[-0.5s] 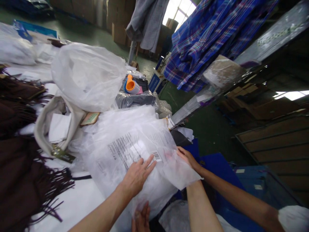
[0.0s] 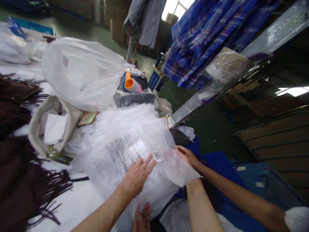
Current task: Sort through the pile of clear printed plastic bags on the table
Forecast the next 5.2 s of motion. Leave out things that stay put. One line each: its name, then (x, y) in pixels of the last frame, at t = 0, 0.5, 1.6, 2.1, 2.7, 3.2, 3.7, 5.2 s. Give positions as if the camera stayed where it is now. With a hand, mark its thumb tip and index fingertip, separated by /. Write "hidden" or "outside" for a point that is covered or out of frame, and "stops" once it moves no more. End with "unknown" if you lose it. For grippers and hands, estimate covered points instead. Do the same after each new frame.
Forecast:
bunch of clear printed plastic bags: (157, 158) hidden (140, 168) (154, 158) (154, 162) (153, 163) (145, 168) (152, 162)
left hand: (141, 173)/(155, 162) (99, 184)/(97, 180) (143, 161)/(146, 161) (102, 175)/(103, 171) (96, 173)/(94, 166) (90, 179)/(86, 171) (117, 164)/(114, 169) (115, 162)/(115, 159)

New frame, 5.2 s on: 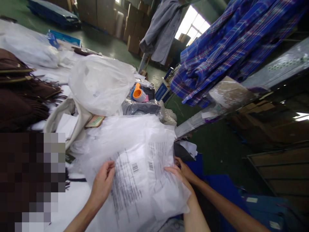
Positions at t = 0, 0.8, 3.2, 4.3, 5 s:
bunch of clear printed plastic bags: (150, 174) (144, 172) (128, 164) (121, 167) (119, 168)
left hand: (115, 168)/(115, 164) (94, 183)/(92, 174) (87, 180)/(82, 182) (76, 179)/(77, 185) (75, 185)/(76, 187)
right hand: (172, 168)/(172, 160) (156, 186)/(150, 179) unknown

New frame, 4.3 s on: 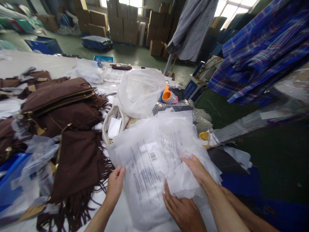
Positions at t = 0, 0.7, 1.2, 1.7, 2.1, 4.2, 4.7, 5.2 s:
bunch of clear printed plastic bags: (159, 164) (158, 165) (148, 155) (154, 179) (163, 177) (150, 161) (132, 163) (125, 164)
left hand: (125, 168)/(125, 173) (125, 173)/(125, 174) (146, 170)/(149, 165) (122, 170)/(125, 171) (124, 169)/(125, 170) (126, 180)/(127, 169) (86, 184)/(84, 191) (140, 182)/(143, 183)
right hand: (182, 156)/(177, 152) (180, 159)/(174, 154) (142, 179)/(146, 159) (174, 159)/(173, 156) (187, 158)/(186, 156) unknown

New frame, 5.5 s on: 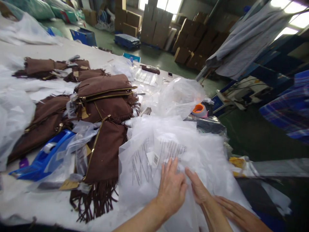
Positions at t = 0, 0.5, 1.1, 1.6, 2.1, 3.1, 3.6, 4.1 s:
bunch of clear printed plastic bags: (158, 168) (162, 168) (160, 168) (158, 167) (159, 167) (165, 172) stops
left hand: (183, 187)/(187, 188) (142, 162)/(144, 156) (121, 167)/(113, 160) (120, 170)/(118, 180) (163, 175)/(163, 183) (139, 165)/(141, 156) (136, 163)/(136, 157) (138, 166)/(142, 161)
right hand: (186, 166)/(177, 163) (182, 164)/(171, 165) (179, 163)/(169, 165) (179, 162)/(170, 164) (178, 163)/(171, 161) (182, 168)/(177, 165) (180, 168)/(174, 165) (178, 168)/(172, 166)

